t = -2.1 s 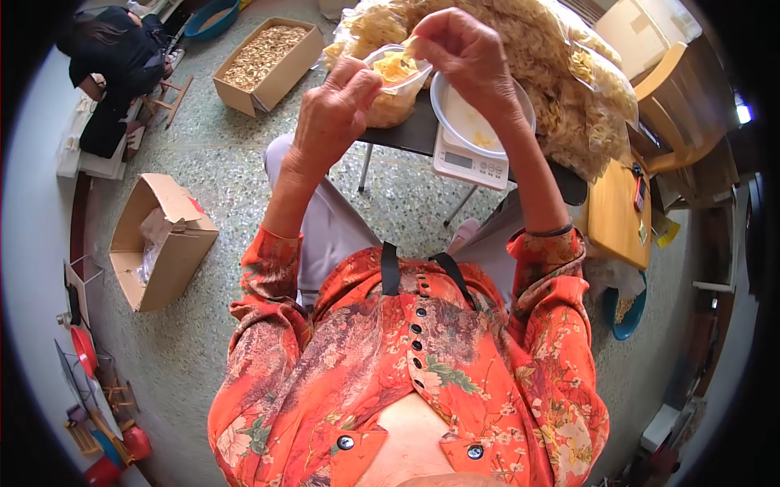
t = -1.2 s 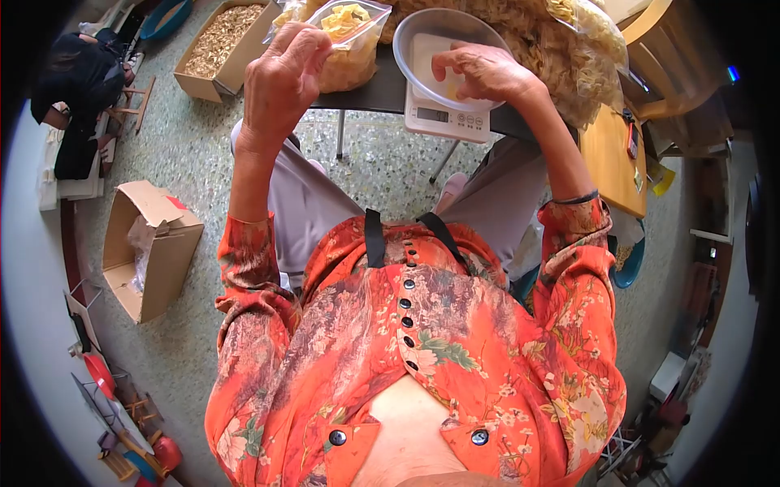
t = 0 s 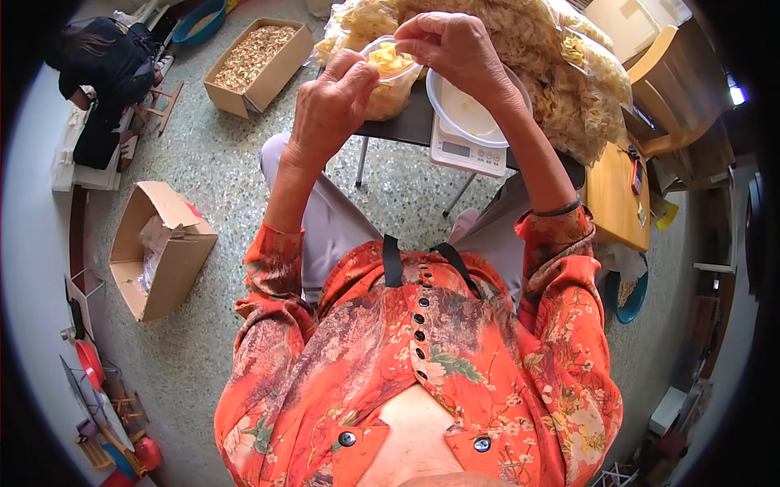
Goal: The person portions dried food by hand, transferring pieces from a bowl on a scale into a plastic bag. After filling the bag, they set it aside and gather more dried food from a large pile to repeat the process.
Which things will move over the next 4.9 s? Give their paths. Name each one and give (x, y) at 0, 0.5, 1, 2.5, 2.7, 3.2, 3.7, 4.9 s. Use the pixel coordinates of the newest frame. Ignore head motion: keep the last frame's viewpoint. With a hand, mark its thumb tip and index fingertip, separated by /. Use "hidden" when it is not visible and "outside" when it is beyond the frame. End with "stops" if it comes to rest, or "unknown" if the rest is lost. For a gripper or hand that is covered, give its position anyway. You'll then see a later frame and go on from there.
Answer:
small clear zip bag of dried yellow food: (389, 80) (386, 86) (384, 80) (324, 60) (330, 63) (305, 58) (291, 49) (295, 53)
left hand: (373, 83)/(373, 76) (366, 78)/(362, 74) (359, 70)/(355, 66) (309, 53)/(299, 49) (316, 55)/(305, 52) (290, 52)/(282, 46) (274, 47)/(266, 44) (276, 49)/(270, 46)
right hand: (406, 43)/(406, 35) (484, 70)/(479, 63) (539, 261)/(532, 267) (520, 279)/(534, 276) (509, 283)/(528, 275) (504, 272)/(517, 268) (509, 273)/(522, 263) (523, 257)/(526, 260)

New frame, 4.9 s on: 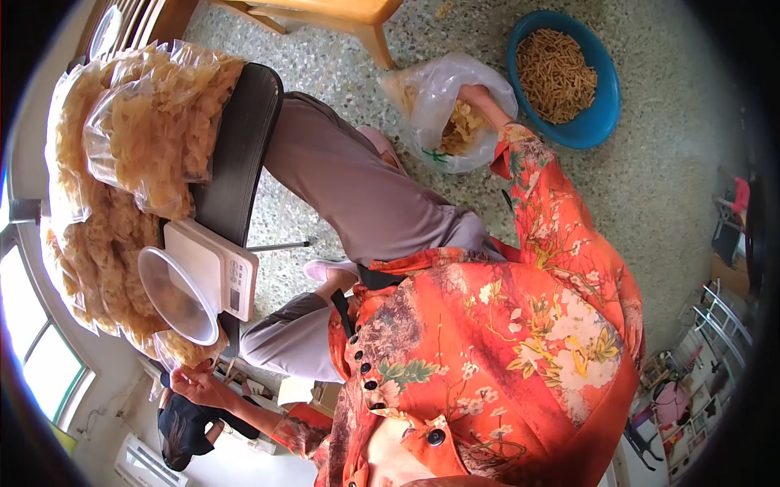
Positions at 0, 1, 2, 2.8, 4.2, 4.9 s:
small clear zip bag of dried yellow food: (185, 348) (186, 344) (187, 332) (189, 320) (206, 322) (206, 322)
handful of dried yellow food strips: hidden (473, 126) (459, 113) (471, 104) (352, 42) (165, 195)
left hand: (183, 365)/(181, 366) (182, 361)/(178, 361) (179, 353)/(178, 352) (194, 344)/(185, 344) (182, 330)/(182, 333) (183, 330)/(182, 334)
right hand: (441, 89)/(450, 81) (471, 102)/(470, 99) (460, 106)/(459, 105) (470, 96)/(464, 85) (350, 12)/outside (115, 208)/(111, 174)

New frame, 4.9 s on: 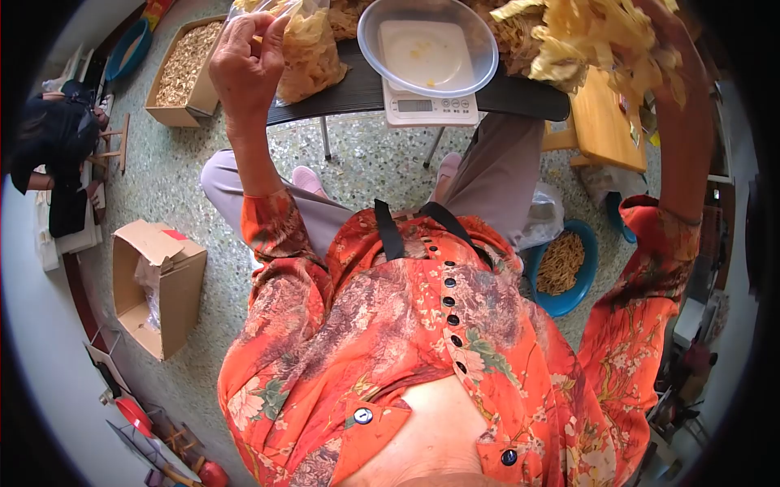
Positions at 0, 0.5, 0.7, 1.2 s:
small clear zip bag of dried yellow food: (306, 54) (299, 53) (310, 53) (301, 35)
handful of dried yellow food strips: (591, 39) (496, 15) (481, 24) (455, 8)
right hand: (635, 20)/outside outside (496, 3)/outside (451, 1)/outside

